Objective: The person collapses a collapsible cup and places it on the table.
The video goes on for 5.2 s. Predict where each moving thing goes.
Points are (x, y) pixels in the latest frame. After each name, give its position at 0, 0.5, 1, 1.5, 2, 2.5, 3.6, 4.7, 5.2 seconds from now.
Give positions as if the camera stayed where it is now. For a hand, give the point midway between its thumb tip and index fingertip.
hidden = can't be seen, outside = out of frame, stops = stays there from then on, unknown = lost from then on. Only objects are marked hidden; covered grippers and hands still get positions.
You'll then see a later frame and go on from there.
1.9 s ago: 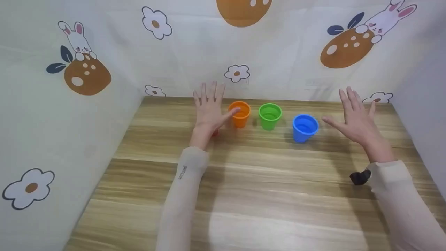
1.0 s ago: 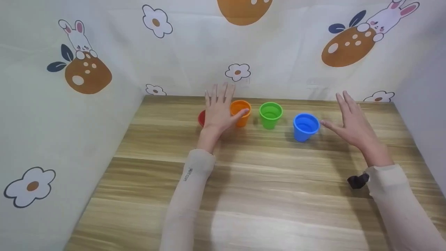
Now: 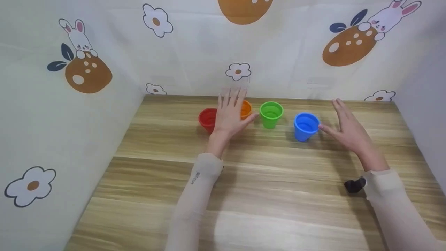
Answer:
left hand: (249, 103) (254, 106) (259, 110) (268, 113) (278, 117) (286, 120) (298, 126) stops

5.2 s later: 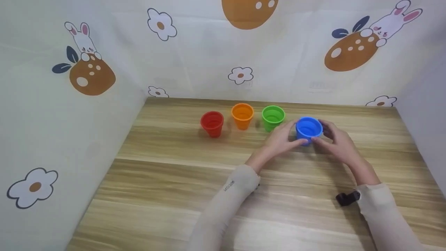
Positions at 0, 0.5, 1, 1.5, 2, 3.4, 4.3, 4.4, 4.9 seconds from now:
blue collapsible cup: (308, 130) (308, 129) (308, 128) (306, 128) (303, 129) (287, 139) (277, 145) stops
left hand: (300, 131) (300, 129) (297, 128) (293, 126) (289, 126) (276, 132) (265, 133) (264, 134) (267, 138)
right hand: (313, 131) (313, 129) (313, 128) (311, 129) (308, 128) (294, 132) (283, 138) stops

